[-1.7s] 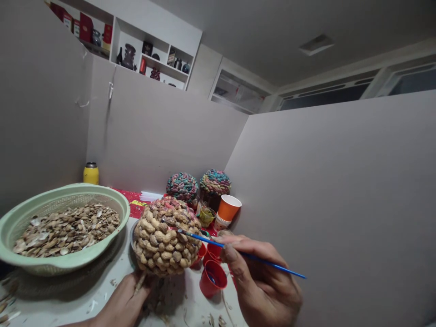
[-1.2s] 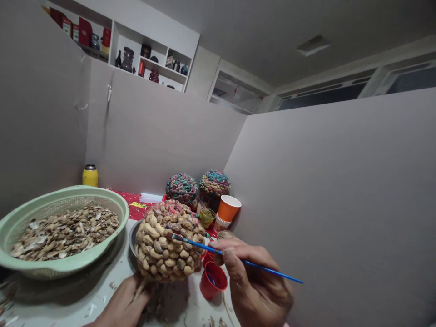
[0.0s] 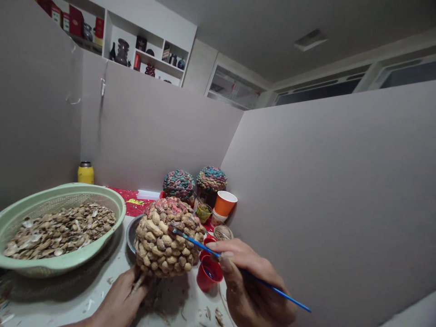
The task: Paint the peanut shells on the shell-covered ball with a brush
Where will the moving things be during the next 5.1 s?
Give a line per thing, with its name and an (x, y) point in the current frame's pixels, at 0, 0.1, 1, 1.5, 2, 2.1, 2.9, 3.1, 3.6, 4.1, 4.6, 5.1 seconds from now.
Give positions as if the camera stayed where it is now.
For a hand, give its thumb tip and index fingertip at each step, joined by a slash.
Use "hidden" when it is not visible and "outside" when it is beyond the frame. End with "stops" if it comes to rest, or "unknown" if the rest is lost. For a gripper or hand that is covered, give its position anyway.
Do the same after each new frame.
peanut-shell ball on a stem, partly painted red: (169, 237) (168, 236) (167, 236) (162, 231) (158, 229) (159, 230) (160, 233) (159, 232) (157, 233) (162, 233) (166, 235) (166, 236)
thin blue paintbrush: (238, 270) (242, 269) (241, 257) (278, 242) (242, 235) (237, 238) (222, 241) (226, 240) (244, 238) (250, 229) (228, 241) (241, 248)
left hand: (150, 274)/(157, 269) (149, 273)/(156, 268) (149, 272)/(156, 269) (148, 270)/(152, 266) (150, 269)/(153, 261) (149, 269)/(152, 262) (149, 271)/(149, 266) (146, 270)/(147, 265) (146, 271)/(146, 265) (153, 271)/(156, 265) (152, 274)/(158, 275) (151, 271)/(156, 276)
right hand: (220, 259)/(223, 262) (224, 258)/(225, 261) (228, 251)/(230, 257) (267, 235)/(271, 241) (239, 230)/(237, 235) (234, 232)/(232, 237) (217, 239)/(217, 243) (221, 234)/(223, 240) (241, 231)/(244, 236) (256, 221)/(256, 227) (219, 238)/(224, 241) (228, 247)/(237, 246)

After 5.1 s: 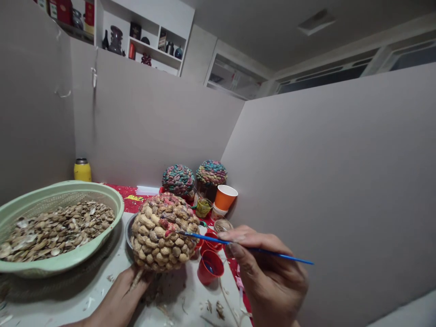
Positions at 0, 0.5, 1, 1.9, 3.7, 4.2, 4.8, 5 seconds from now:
peanut-shell ball on a stem, partly painted red: (165, 233) (164, 232) (163, 231) (163, 232) (158, 228) stops
thin blue paintbrush: (242, 247) (241, 238) (235, 234) (244, 248) (257, 276) (262, 273) (275, 240) (265, 244)
left hand: (150, 268)/(156, 273) (151, 269)/(156, 268) (152, 268)/(157, 264) (151, 269)/(156, 264) (151, 266)/(154, 261) (148, 264)/(154, 264) (150, 267)/(151, 268) (147, 265)/(148, 260)
right hand: (229, 245)/(238, 245) (232, 240)/(239, 239) (229, 235)/(236, 234) (229, 246)/(237, 245) (233, 269)/(238, 266) (239, 264)/(243, 261) (283, 238)/(280, 241) (277, 243)/(270, 244)

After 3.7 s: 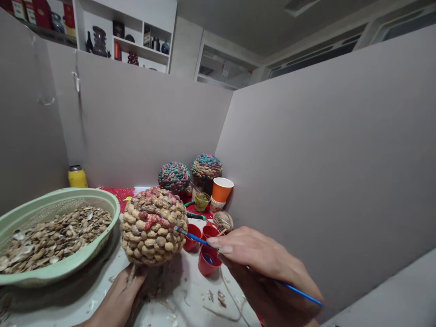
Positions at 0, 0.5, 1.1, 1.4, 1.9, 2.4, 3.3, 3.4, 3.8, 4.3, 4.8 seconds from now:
peanut-shell ball on a stem, partly painted red: (155, 227) (150, 224) (153, 226) (152, 227) (142, 226) (153, 239) (150, 232) (150, 232) (149, 229) (157, 229) (160, 230)
thin blue paintbrush: (242, 263) (246, 260) (266, 228) (257, 233) (245, 223) (226, 230) (219, 231) (221, 230) (237, 223) (251, 220) (224, 240)
right hand: (222, 259)/(221, 257) (227, 255)/(225, 251) (272, 225)/(271, 228) (267, 230)/(263, 231) (243, 220)/(237, 224) (224, 227)/(220, 232) (217, 231)/(213, 237) (217, 231)/(214, 235) (234, 217)/(231, 222) (254, 216)/(252, 219) (226, 238)/(221, 238)

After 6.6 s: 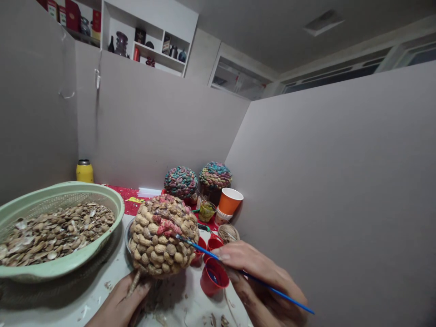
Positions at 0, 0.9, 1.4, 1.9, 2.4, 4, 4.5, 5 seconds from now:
peanut-shell ball on a stem, partly painted red: (163, 235) (166, 238) (170, 240) (169, 239) (168, 239) hidden (161, 250) (170, 243)
thin blue paintbrush: (242, 272) (245, 276) (256, 283) (272, 289) (265, 280) (350, 304) (380, 300) (409, 314)
left hand: (154, 278)/(158, 273) (146, 281)/(151, 276) (154, 280)/(160, 274) (155, 279)/(161, 276) (148, 282)/(155, 275) unknown
right hand: (229, 271)/(222, 264) (239, 280)/(234, 269) (245, 282)/(236, 274) (264, 287)/(258, 279) (248, 273)/(242, 268) (326, 295)/(317, 281) (343, 278)/(345, 269) (366, 287)/(360, 275)

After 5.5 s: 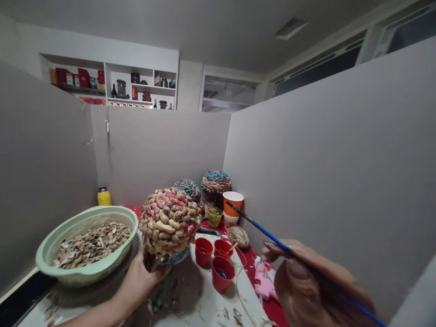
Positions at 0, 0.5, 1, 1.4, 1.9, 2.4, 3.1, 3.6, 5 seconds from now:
peanut-shell ball on a stem, partly painted red: (170, 223) (171, 225) (170, 231) (168, 233) (171, 232) (161, 230) (170, 243) (172, 244) (165, 236)
thin blue paintbrush: (300, 260) (299, 269) (299, 279) (259, 232) (269, 234) (271, 235) (265, 241) (260, 255) (245, 237)
left hand: (169, 263)/(166, 242) (170, 271)/(168, 254) (170, 277)/(167, 261) (171, 282)/(166, 269) (172, 281)/(169, 271) (176, 278)/(172, 293) (180, 295)/(174, 309) (180, 299)/(178, 302) (177, 278)/(163, 294)

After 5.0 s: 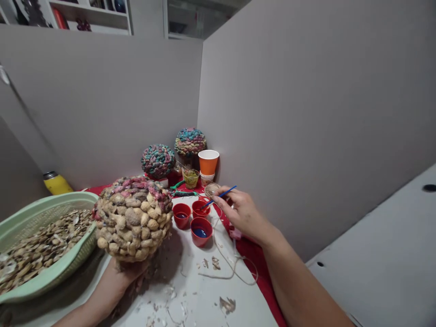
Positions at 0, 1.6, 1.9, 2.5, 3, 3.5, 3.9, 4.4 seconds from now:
peanut-shell ball on a stem, partly painted red: (133, 219) (142, 219) (142, 220) stops
thin blue paintbrush: (219, 198) (235, 182) (229, 188) (194, 202) (208, 222) (203, 244) (207, 251) (191, 256)
right hand: (215, 196)/(213, 201) (229, 178)/(230, 183) (232, 184)/(228, 187) (192, 200)/(187, 202) (200, 222)/(195, 224) (189, 243)/(176, 242) (192, 245)/(180, 249) (184, 249)/(165, 254)

